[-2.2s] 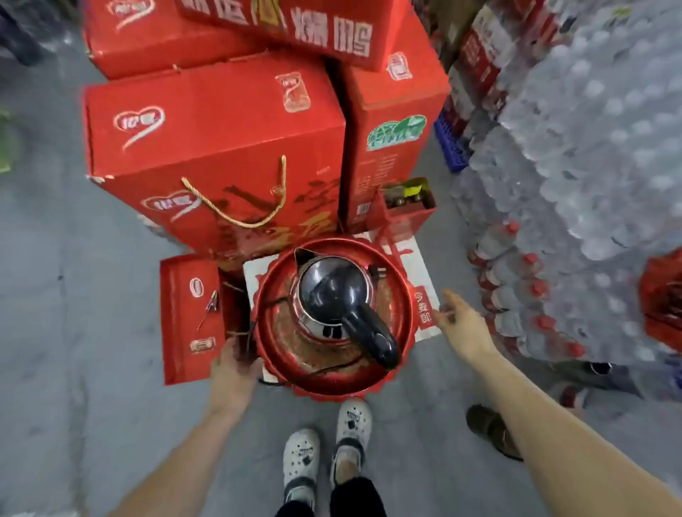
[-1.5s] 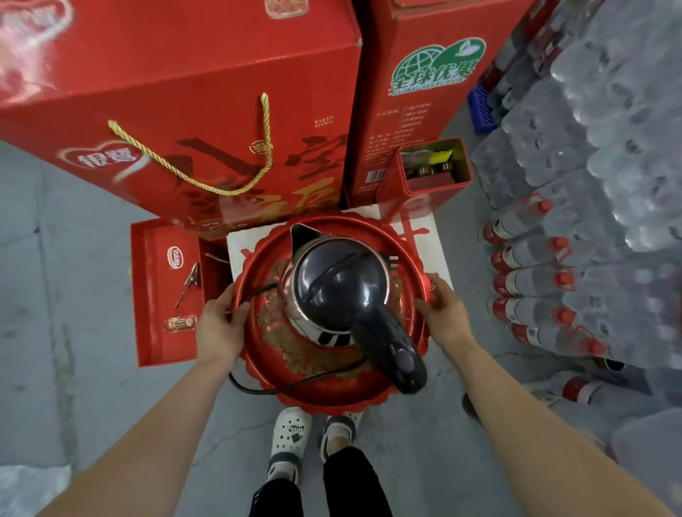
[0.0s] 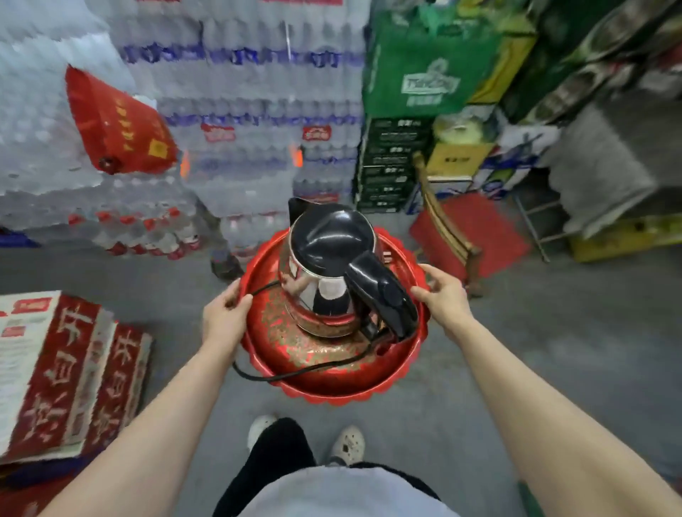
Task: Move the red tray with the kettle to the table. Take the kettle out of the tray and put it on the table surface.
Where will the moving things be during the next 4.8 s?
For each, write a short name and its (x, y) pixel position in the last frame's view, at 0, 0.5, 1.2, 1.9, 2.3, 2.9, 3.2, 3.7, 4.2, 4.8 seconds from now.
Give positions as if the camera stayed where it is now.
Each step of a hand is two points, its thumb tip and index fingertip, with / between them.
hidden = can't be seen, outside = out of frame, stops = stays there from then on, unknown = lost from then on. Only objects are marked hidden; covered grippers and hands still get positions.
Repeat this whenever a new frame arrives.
red round tray: (334, 312) (548, 251) outside outside outside outside outside outside stops
steel kettle with black handle: (332, 269) (585, 216) outside outside outside outside outside outside outside outside
left hand: (252, 301)/(249, 279) (494, 199)/(490, 186) (674, 178)/(661, 171) outside outside outside outside/(681, 111) outside outside outside
right hand: (412, 294)/(409, 269) (634, 276)/(644, 257) outside outside outside outside outside outside outside outside

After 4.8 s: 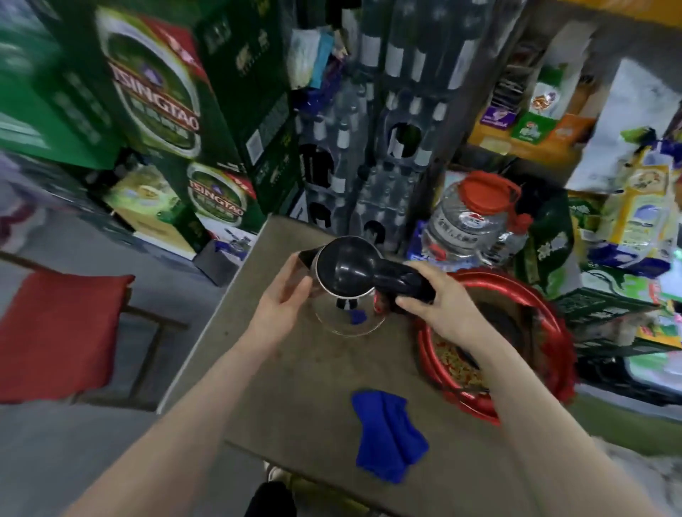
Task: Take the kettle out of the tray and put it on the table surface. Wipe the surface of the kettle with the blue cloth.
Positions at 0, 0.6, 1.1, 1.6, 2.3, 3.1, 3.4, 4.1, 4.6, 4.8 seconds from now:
steel kettle with black handle: (350, 284) (276, 257) (278, 264) (278, 264) (278, 264) (281, 263) (274, 258) (332, 127) (250, 51) (243, 64)
blue cloth: (388, 433) (388, 433) (385, 429) (342, 366) (286, 367) (226, 349) (165, 282) (228, 13) (160, 23) outside
left hand: (307, 278)/(300, 254) (239, 269)/(233, 244) (259, 327)/(253, 301) (335, 396)/(333, 357) (259, 336)/(283, 339) (220, 333)/(215, 337) (180, 282)/(174, 289) (356, 145)/outside (304, 169)/(278, 26) (243, 77)/outside
right hand: (401, 303)/(399, 268) (325, 261)/(322, 236) (391, 418)/(403, 390) (343, 366)/(343, 341) (301, 354)/(297, 325) (326, 260)/(334, 247) (278, 216)/(291, 212) outside outside outside

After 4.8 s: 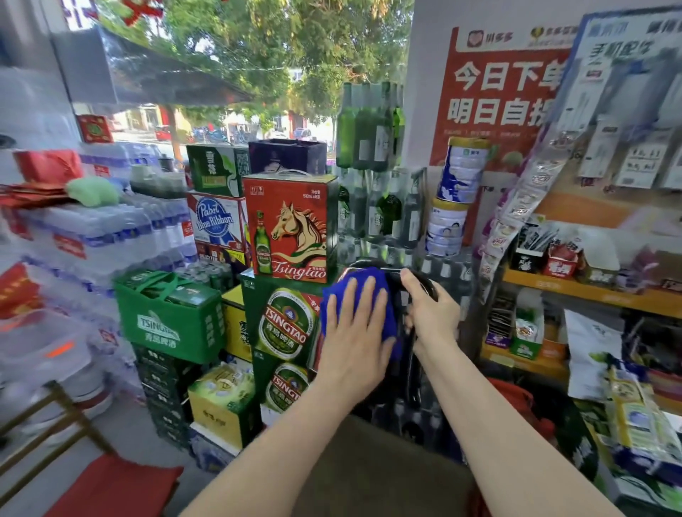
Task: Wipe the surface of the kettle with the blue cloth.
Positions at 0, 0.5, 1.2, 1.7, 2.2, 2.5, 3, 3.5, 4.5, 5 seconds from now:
steel kettle with black handle: (373, 325) (385, 344) (392, 358) (394, 360) (399, 367) (397, 367) (396, 366) (407, 374) (395, 377) (384, 383)
blue cloth: (359, 309) (363, 309) (392, 368) (383, 357) (392, 362) (381, 374) (386, 369) (381, 387) (367, 390) (353, 381)
left hand: (388, 336)/(376, 291) (392, 331)/(379, 288) (414, 415)/(419, 363) (413, 394)/(405, 345) (417, 393)/(408, 343) (404, 400)/(379, 356) (419, 410)/(409, 361) (409, 416)/(389, 370) (359, 362)/(347, 352) (338, 331)/(358, 343)
right hand: (401, 268)/(403, 283) (404, 282)/(408, 296) (430, 300)/(437, 319) (415, 305)/(422, 309) (416, 312)/(422, 299) (412, 314)/(418, 307) (438, 318)/(443, 317) (451, 329)/(453, 327) (424, 325)/(433, 318) (396, 343)/(403, 329)

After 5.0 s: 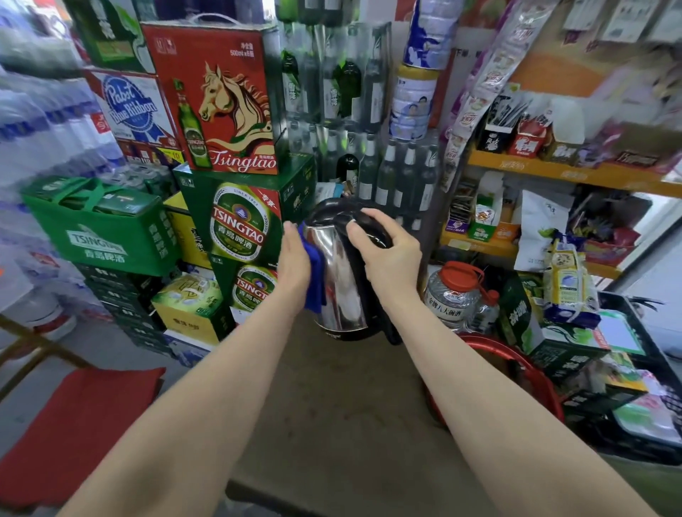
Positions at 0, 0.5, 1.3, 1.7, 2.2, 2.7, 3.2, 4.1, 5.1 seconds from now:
steel kettle with black handle: (343, 269) (336, 314) (331, 329) (337, 313) (340, 335) (350, 333) (367, 280) (359, 268) (353, 279)
blue cloth: (312, 271) (305, 309) (297, 367) (343, 345) (414, 366) (364, 321) (381, 258) (367, 262) (384, 270)
left hand: (290, 220)/(315, 233) (299, 291)/(281, 271) (293, 351)/(289, 343) (336, 328)/(341, 322) (365, 362)/(341, 360) (330, 304)/(333, 317) (350, 244)/(338, 231) (325, 219)/(319, 220) (307, 237)/(308, 245)
right hand: (353, 225)/(362, 210) (343, 273)/(349, 259) (340, 355)/(349, 341) (351, 326)/(344, 331) (414, 341)/(421, 354) (347, 329)/(345, 312) (389, 237)/(390, 224) (362, 278)/(354, 248) (386, 258)/(383, 240)

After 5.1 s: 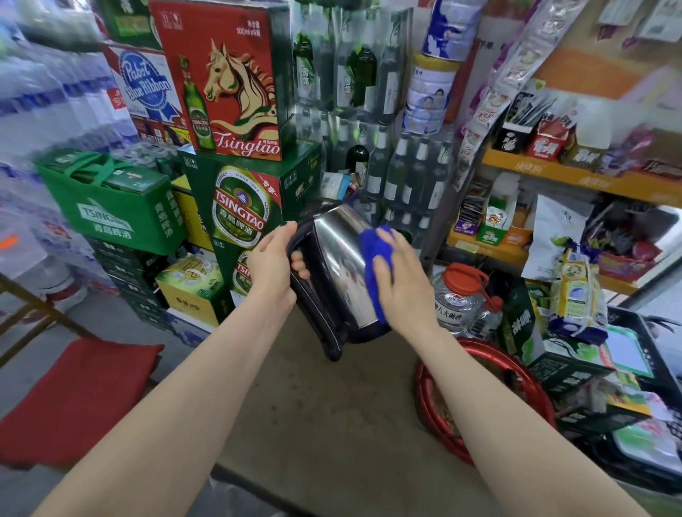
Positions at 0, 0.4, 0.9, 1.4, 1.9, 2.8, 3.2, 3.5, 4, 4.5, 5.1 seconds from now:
steel kettle with black handle: (343, 273) (352, 287) (364, 287) (353, 282) (348, 270) (364, 273) (355, 255) (352, 254) (360, 265) (356, 268) (366, 265)
blue cloth: (376, 267) (357, 252) (389, 249) (375, 245) (369, 252) (380, 232) (397, 238) (368, 251) (375, 226) (375, 237) (380, 223)
left hand: (298, 226)/(298, 235) (315, 236)/(312, 235) (322, 237)/(321, 229) (313, 231)/(313, 228) (310, 220)/(307, 225) (330, 222)/(325, 217) (311, 206)/(307, 208) (312, 206)/(307, 206) (329, 214)/(326, 208) (322, 215)/(320, 215) (326, 211)/(325, 211)
right hand: (378, 254)/(379, 236) (355, 241)/(358, 223) (398, 226)/(386, 231) (382, 231)/(380, 221) (348, 259)/(353, 227) (386, 218)/(390, 202) (405, 228)/(403, 222) (353, 246)/(358, 215) (371, 212)/(377, 195) (370, 234)/(382, 208) (384, 212)/(388, 188)

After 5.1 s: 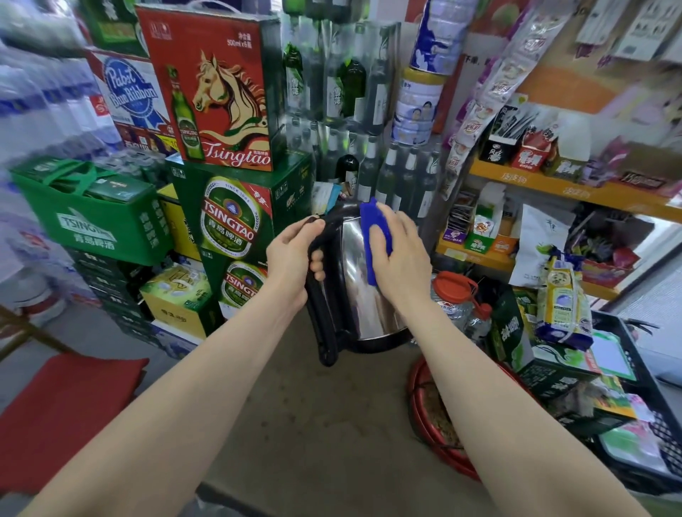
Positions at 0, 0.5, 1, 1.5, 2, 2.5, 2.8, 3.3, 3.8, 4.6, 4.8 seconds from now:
steel kettle with black handle: (360, 279) (365, 266) (349, 242) (348, 271) (338, 306) (328, 320) (316, 329) (317, 338) (280, 337) (307, 371) (314, 375)
blue cloth: (374, 237) (403, 237) (367, 246) (368, 255) (359, 313) (358, 359) (346, 365) (357, 383) (302, 336) (343, 381) (354, 396)
left hand: (320, 225)/(318, 225) (314, 215)/(319, 206) (296, 201)/(299, 206) (313, 223)/(311, 217) (323, 277)/(317, 265) (320, 327)/(319, 306) (296, 340)/(300, 319) (344, 340)/(329, 304) (292, 355)/(288, 319) (304, 394)/(328, 360) (315, 388)/(347, 366)
right hand: (378, 226)/(381, 202) (401, 207)/(390, 219) (346, 263)/(348, 227) (357, 262)/(370, 228) (367, 306)/(379, 291) (362, 347)/(363, 333) (347, 352)/(349, 340) (358, 368)/(360, 356) (309, 325)/(307, 311) (341, 363)/(335, 360) (353, 375)/(347, 372)

